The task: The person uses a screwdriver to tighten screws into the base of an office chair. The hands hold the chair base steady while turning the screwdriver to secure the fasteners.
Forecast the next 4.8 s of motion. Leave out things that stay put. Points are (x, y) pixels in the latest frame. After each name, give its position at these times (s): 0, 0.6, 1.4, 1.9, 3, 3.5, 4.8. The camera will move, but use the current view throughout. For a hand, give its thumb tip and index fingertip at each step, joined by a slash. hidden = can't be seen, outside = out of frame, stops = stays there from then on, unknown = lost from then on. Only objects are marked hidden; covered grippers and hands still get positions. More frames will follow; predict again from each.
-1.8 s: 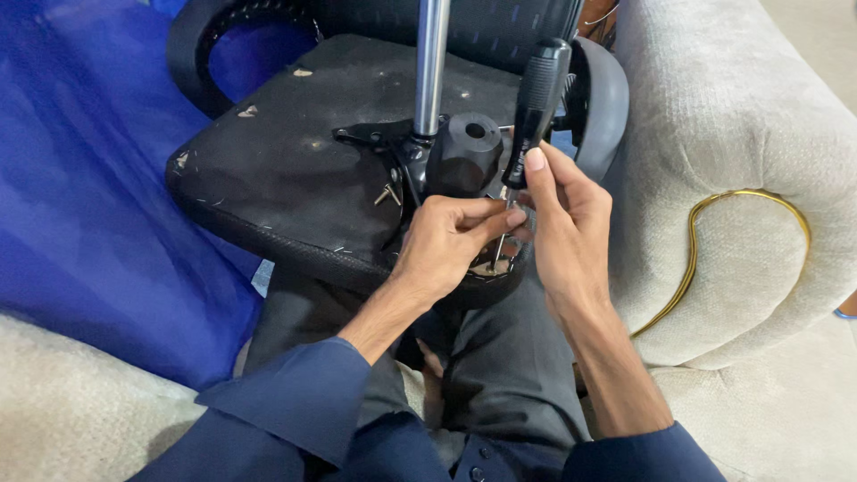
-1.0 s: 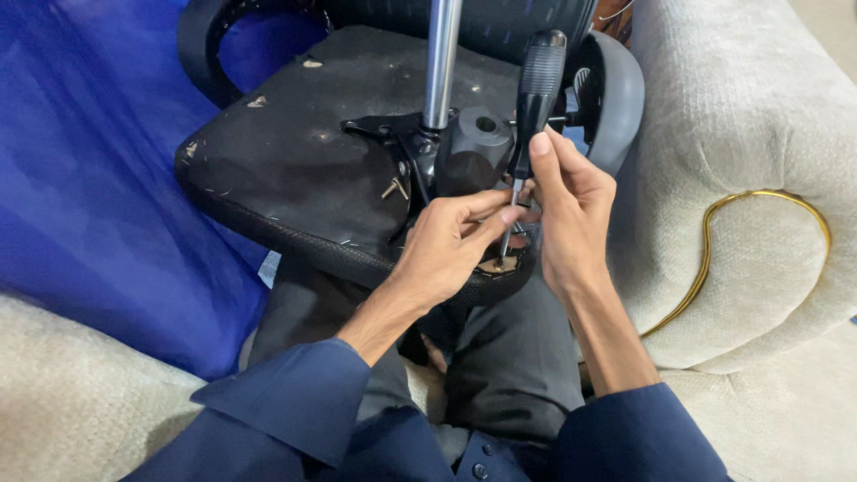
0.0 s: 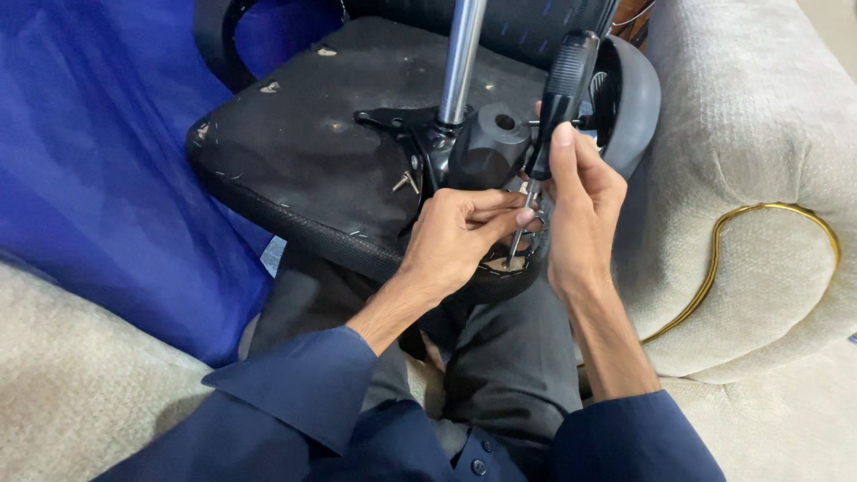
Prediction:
black-handled screwdriver: (546, 142) (556, 143) (556, 143) (580, 150) (565, 138) (568, 144) (552, 143)
left hand: (524, 216)/(531, 201) (536, 212)/(549, 204) (532, 211)/(545, 200) (542, 222)/(532, 210) (508, 263)/(502, 246) (525, 233)/(524, 220) (530, 211)/(538, 206)
right hand: (563, 138)/(535, 123) (566, 139)/(543, 115) (573, 141)/(550, 113) (544, 153)/(566, 122) (553, 139)/(565, 112) (595, 135)/(564, 118) (567, 141)/(537, 130)

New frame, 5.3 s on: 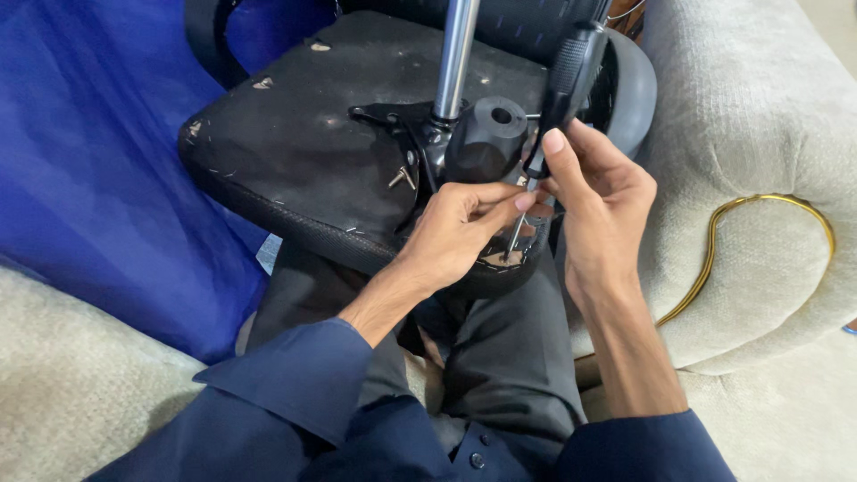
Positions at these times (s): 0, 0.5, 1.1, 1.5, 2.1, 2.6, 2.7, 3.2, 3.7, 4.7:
black-handled screwdriver: (549, 131) (561, 137) (550, 129) (547, 134) (557, 133) (553, 134) (557, 131) (553, 131) (557, 134) (566, 138)
left hand: (527, 201)/(541, 205) (536, 215)/(532, 202) (531, 206)/(537, 199) (524, 206)/(529, 200) (536, 210)/(534, 190) (527, 208)/(531, 193) (533, 209)/(529, 196) (529, 201)/(538, 187) (528, 201)/(538, 190) (537, 201)/(550, 192)
right hand: (553, 137)/(547, 120) (541, 147)/(547, 124) (546, 136)/(545, 117) (555, 137)/(557, 115) (556, 138)/(561, 117) (580, 128)/(547, 121) (550, 135)/(545, 111) (577, 126)/(542, 126) (571, 131)/(549, 129) (596, 132)/(555, 125)

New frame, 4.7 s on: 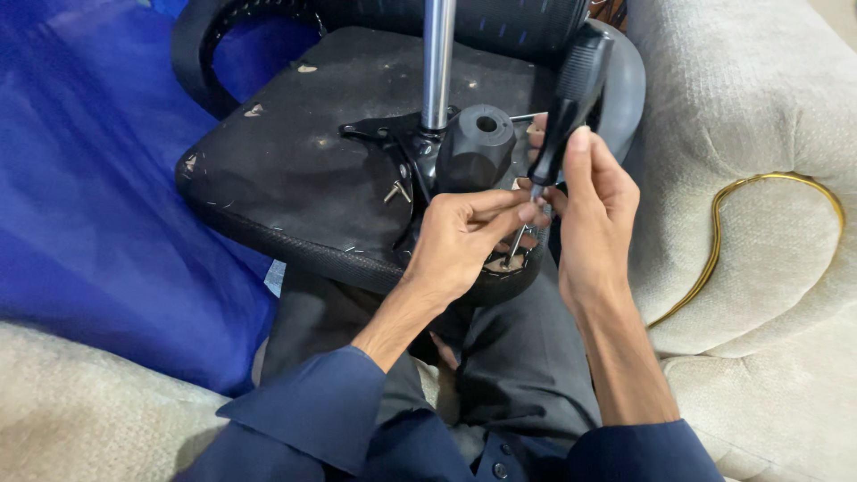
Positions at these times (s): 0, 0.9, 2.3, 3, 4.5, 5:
right hand: (583, 135)/(541, 130) (555, 143)/(555, 126) (570, 142)/(548, 126) stops

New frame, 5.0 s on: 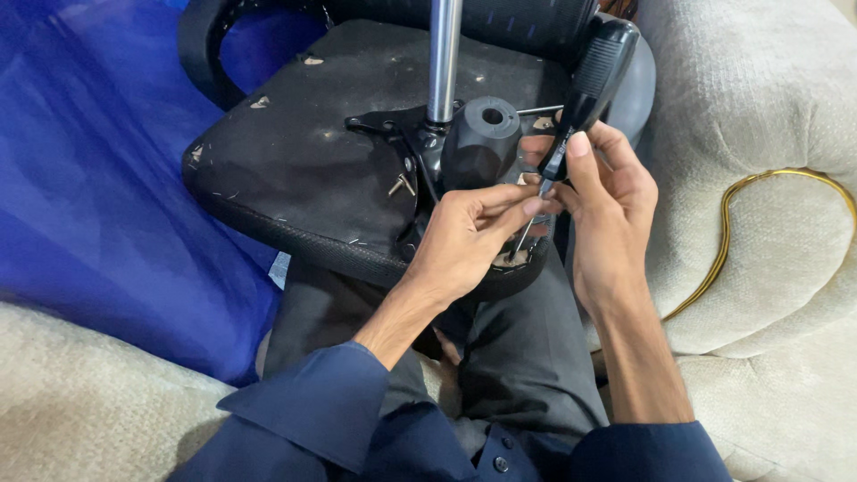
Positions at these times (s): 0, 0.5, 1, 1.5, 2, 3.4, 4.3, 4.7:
black-handled screwdriver: (565, 135) (577, 137) (553, 137) (556, 134) (556, 137) (549, 130) stops
left hand: (537, 206)/(552, 191) (547, 218)/(539, 202) (535, 203)/(555, 198) (534, 200)/(544, 197) (537, 216)/(528, 198) (530, 207)/(533, 188) (522, 200)/(534, 190) (532, 209)/(529, 194)
right hand: (578, 138)/(558, 129) (565, 145)/(571, 133) (579, 137)/(552, 123) (568, 142)/(549, 127) (536, 160)/(539, 133) (535, 130)/(525, 130) (534, 142)/(532, 109) (530, 144)/(526, 123)

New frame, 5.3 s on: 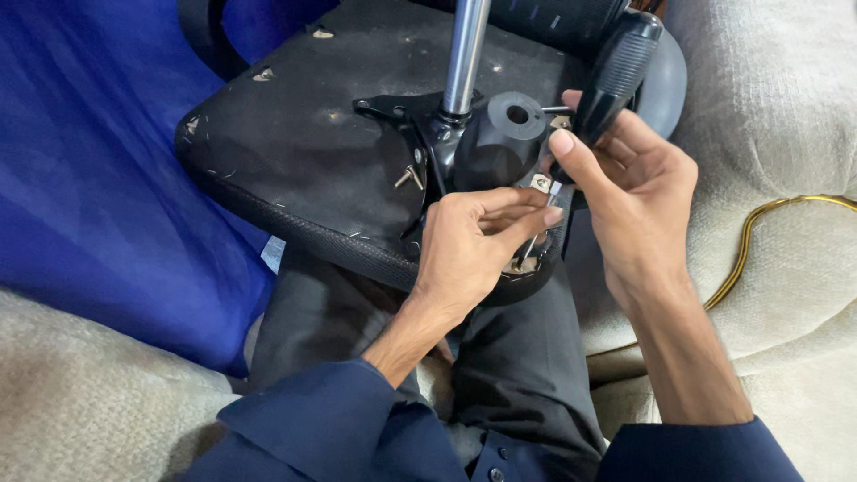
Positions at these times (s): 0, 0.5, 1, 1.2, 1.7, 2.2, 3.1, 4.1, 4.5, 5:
black-handled screwdriver: (584, 131) (584, 136) (577, 135) (570, 134) (571, 133) (581, 137) (577, 139) (598, 148) (578, 145) (582, 137)
left hand: (556, 216)/(550, 197) (545, 215)/(553, 194) (542, 207)/(555, 188) (542, 207)/(554, 190) (549, 218)/(559, 196) (555, 226)/(545, 207) (545, 228)/(541, 211) (552, 236)/(542, 220) (552, 236)/(540, 216) (557, 223)/(553, 212)
right hand: (561, 140)/(569, 102) (599, 136)/(579, 109) (589, 140)/(569, 126) (587, 135)/(554, 120) (573, 147)/(563, 131) (578, 149)/(565, 132) (581, 147)/(573, 118) (577, 154)/(584, 119) (572, 163)/(585, 123) (589, 155)/(557, 137)

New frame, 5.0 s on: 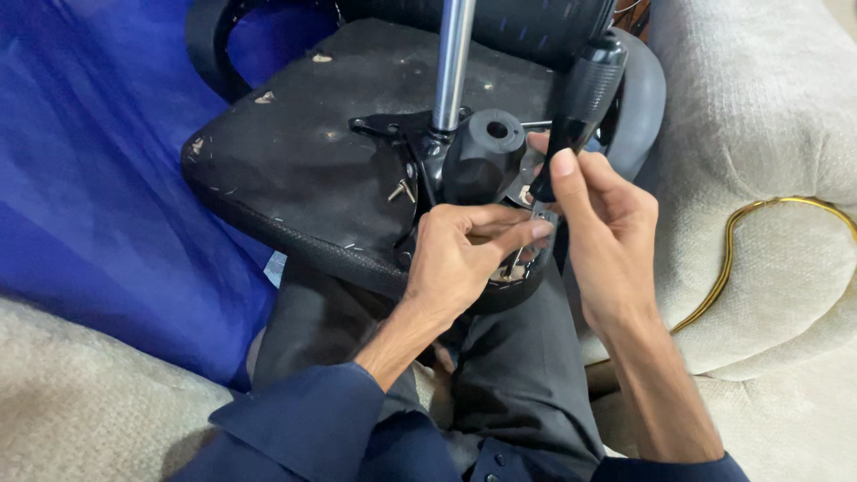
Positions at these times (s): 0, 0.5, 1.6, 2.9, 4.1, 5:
left hand: (539, 231)/(536, 221) (535, 220)/(538, 213) (541, 224)/(550, 216) (529, 219)/(546, 214) (537, 226)/(534, 223) (520, 222)/(537, 206)
right hand: (564, 166)/(535, 150) (553, 166)/(547, 148) (537, 171)/(539, 141) (570, 155)/(555, 129) (552, 157)/(558, 122) (556, 151)/(548, 122)

